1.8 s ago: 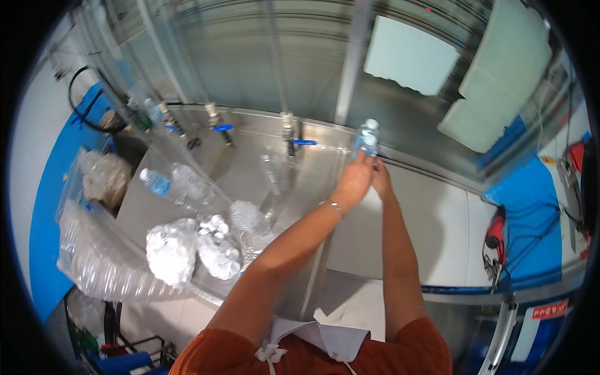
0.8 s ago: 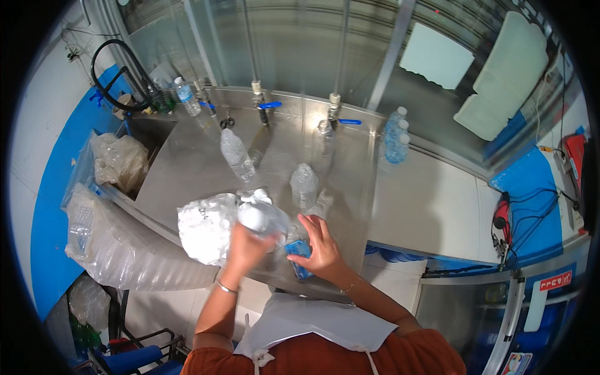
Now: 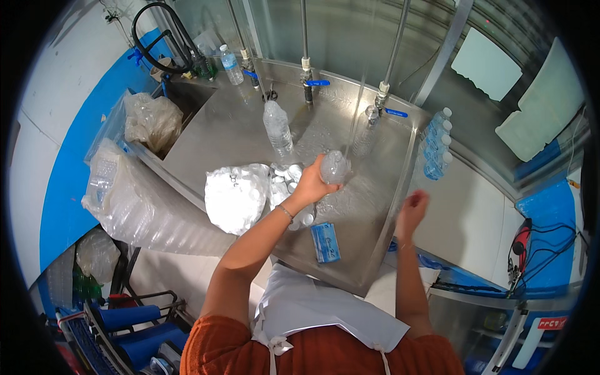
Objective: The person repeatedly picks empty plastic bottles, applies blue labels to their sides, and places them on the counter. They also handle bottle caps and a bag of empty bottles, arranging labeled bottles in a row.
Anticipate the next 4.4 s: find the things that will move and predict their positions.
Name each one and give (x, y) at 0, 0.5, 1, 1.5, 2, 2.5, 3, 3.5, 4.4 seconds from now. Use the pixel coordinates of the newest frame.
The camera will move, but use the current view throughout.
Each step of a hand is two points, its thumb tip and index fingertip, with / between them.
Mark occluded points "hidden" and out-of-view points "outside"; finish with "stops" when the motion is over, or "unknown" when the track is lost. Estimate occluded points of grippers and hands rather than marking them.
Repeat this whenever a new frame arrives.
clear plastic bottle: (334, 169) (331, 141) (321, 136) stops
clear plastic bottle: (364, 129) (364, 129) (364, 129) (364, 129) (364, 129) (364, 129) (364, 129) (370, 131) (337, 163)
white bottle cap: hidden hidden (349, 172) (341, 157) (332, 138) (321, 117) stops
left hand: (341, 186)/(332, 155) (336, 160)/(333, 130) (321, 161)/(320, 130) (290, 142)/(279, 115) (288, 143)/(278, 121) (288, 145)/(278, 121) (286, 145)/(278, 122) (279, 163)/(277, 157) (293, 177)/(295, 176)
right hand: (407, 196)/(414, 192) (301, 201)/(301, 192) (354, 172)/(353, 164) (341, 164)/(339, 146) (329, 129)/(327, 108) (311, 88)/(323, 74) (312, 93)/(320, 81) (369, 137)/(399, 125) (345, 171)/(360, 146)

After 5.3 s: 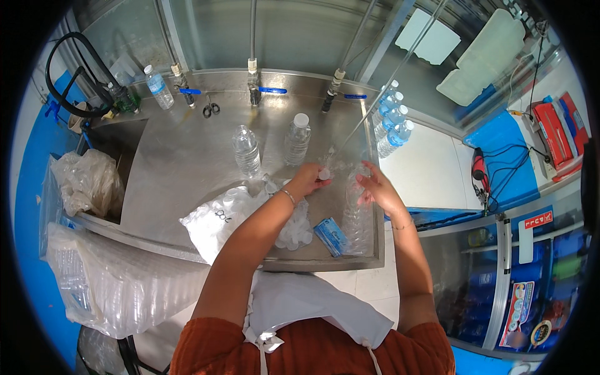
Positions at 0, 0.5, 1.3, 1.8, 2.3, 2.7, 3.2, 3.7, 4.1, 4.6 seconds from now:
clear plastic bottle: (247, 151) (247, 150) (249, 149) (294, 176) (347, 209) (373, 230) (387, 224) (361, 184) (348, 191) (354, 190)
clear plastic bottle: (357, 208) (328, 168) stops
white bottle cap: (324, 173) (238, 130) (206, 129) (173, 88) (403, 187) (466, 238) (430, 210) (406, 193) (384, 200) (385, 205)
left hand: (322, 167)/(326, 166) (257, 137)/(259, 123) (265, 171)/(246, 145) (287, 232)/(300, 200) (344, 240)/(335, 212) (363, 249)/(354, 226) (368, 249)/(356, 226) (360, 200)/(344, 178) (347, 206)/(327, 187) (349, 222)/(344, 215)
right hand: (358, 178)/(358, 171) (325, 168)/(340, 146) (242, 135)/(238, 121) (342, 144)/(317, 129) (373, 171)/(364, 160) (399, 191)/(396, 192) (402, 191)/(398, 196) (361, 216)/(361, 211) (331, 236)/(332, 232) (356, 219)/(359, 213)

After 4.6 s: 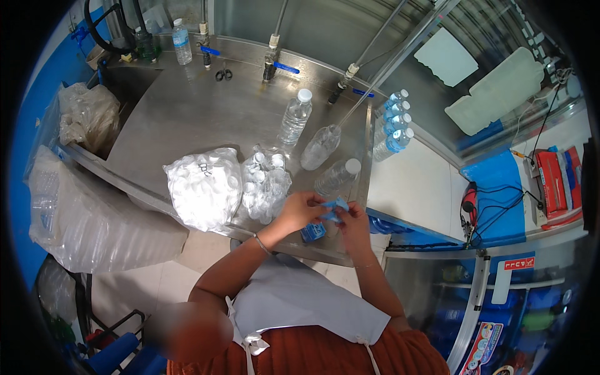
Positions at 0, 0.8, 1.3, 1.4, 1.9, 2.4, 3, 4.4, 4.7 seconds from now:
blue label sleeve: (334, 208) (351, 167) (344, 166) (343, 167) (334, 179) stops
blue label sleeve: hidden hidden hidden hidden (305, 225) (314, 198) (308, 96) (303, 99) (300, 107)
left hand: (328, 210)/(325, 203) (347, 184)/(343, 144) (344, 184)/(343, 151) (341, 186)/(338, 151) (338, 191)/(333, 158) (311, 199)/(315, 197) (292, 123)/(279, 94) (299, 113)/(295, 77) (303, 125)/(303, 92)
right hand: (336, 209)/(341, 205) (357, 177)/(364, 172) (356, 178)/(360, 174) (349, 200)/(354, 193) (311, 221)/(311, 215) (319, 210)/(324, 204) (311, 107)/(314, 99) (311, 93)/(312, 87) (305, 103)/(308, 91)

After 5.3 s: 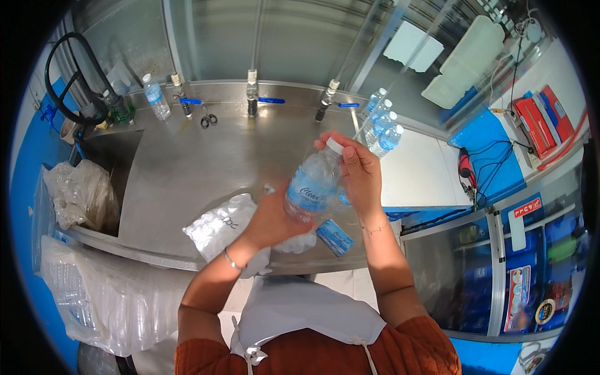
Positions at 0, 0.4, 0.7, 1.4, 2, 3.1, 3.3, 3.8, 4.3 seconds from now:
clear plastic bottle: (314, 184) (340, 231) (369, 241) (389, 222) (389, 152) stops
clear plastic bottle: (345, 195) (345, 195) (345, 195) (345, 195) (338, 191) (403, 191) (399, 175) stops
white bottle cap: (335, 145) (381, 185) (408, 205) (401, 159) (397, 136) (403, 145) stops
white bottle cap: (367, 181) (367, 181) (367, 181) (367, 181) (350, 178) (424, 175) (411, 165) stops
blue label sleeve: (346, 197) (346, 197) (346, 197) (346, 197) (338, 196) (408, 188) (399, 177) stops
blue label sleeve: (310, 190) (350, 225) (379, 236) (395, 218) (389, 156) stops
left hand: (309, 223)/(304, 190) (343, 255)/(351, 242) (367, 267)/(370, 243) (392, 242)/(380, 210) (348, 204)/(328, 185) (380, 218)/(371, 197) (354, 220)/(350, 206) (328, 186)/(310, 155) (329, 186)/(318, 160)
right hand: (343, 152)/(333, 135) (383, 180)/(374, 179) (409, 198)/(404, 201) (415, 188)/(412, 194) (391, 138)/(396, 137) (412, 172)/(416, 173) (403, 161)/(409, 162) (339, 198)/(338, 197) (293, 234)/(289, 217)

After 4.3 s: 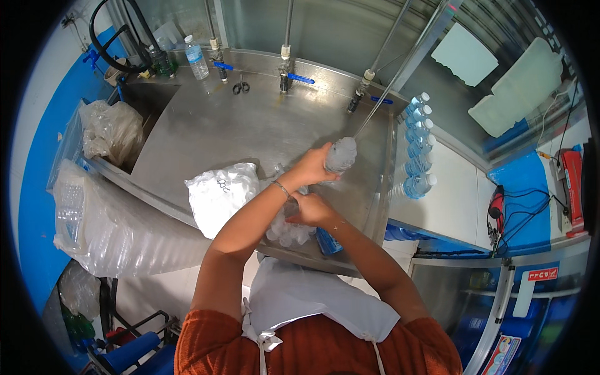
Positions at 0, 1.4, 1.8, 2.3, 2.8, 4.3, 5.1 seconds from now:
clear plastic bottle: (340, 156) (312, 139) (306, 143) (306, 143) (306, 143) (312, 168) (307, 175)
white bottle cap: hidden (309, 198) (321, 177) (337, 170) hidden (326, 123) hidden
left hand: (338, 178)/(336, 150) (318, 157)/(308, 132) (297, 193)/(282, 167) (290, 216)/(288, 194) (297, 162)/(292, 136) (309, 195)/(314, 166) (285, 201)/(282, 170)
right hand: (289, 218)/(291, 200) (306, 204)/(305, 196) (323, 178)/(319, 169) (338, 171)/(332, 164) (313, 130)/(306, 108) (331, 124)/(319, 111) (313, 148)/(320, 158)

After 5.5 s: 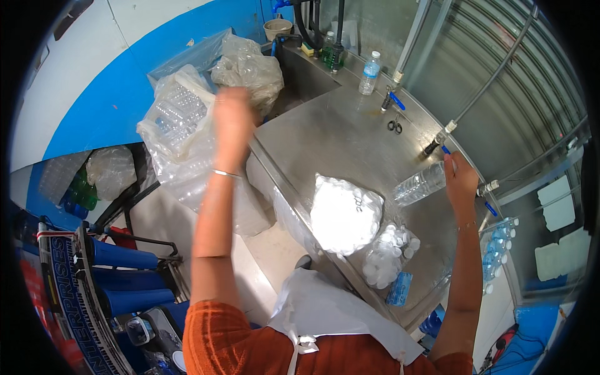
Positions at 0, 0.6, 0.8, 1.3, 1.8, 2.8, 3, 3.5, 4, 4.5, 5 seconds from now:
clear plastic bottle: (421, 184) (434, 175) stops
clear plastic bottle: hidden (309, 148) (425, 209) (442, 238) stops
clear plastic bottle: hidden hidden hidden hidden hidden hidden hidden hidden hidden (387, 148) (395, 134)
large plastic bag of empty bottles: (192, 150) (192, 150) (192, 150) (215, 160) (250, 202) (237, 200) (243, 191) (229, 185) (226, 183) (244, 181) (239, 179)
left hand: (248, 111)/(252, 94) (314, 155)/(306, 124) (294, 175)/(283, 122) (213, 182)/(217, 170) (293, 248)/(291, 222) (223, 211)/(218, 193) (234, 203)/(230, 182) (207, 209)/(201, 211) (216, 166)/(214, 152) (247, 197)/(235, 175) (234, 168)/(233, 155)
right hand: (446, 156)/(450, 158) (383, 200)/(411, 155) (409, 222)/(435, 201) (441, 239)/(467, 229) (455, 236)/(471, 218) (446, 242)/(464, 230) (444, 237)/(466, 228) (263, 191)/(252, 187) (260, 211)/(239, 184) (380, 153)/(399, 148) (310, 162)/(307, 136)

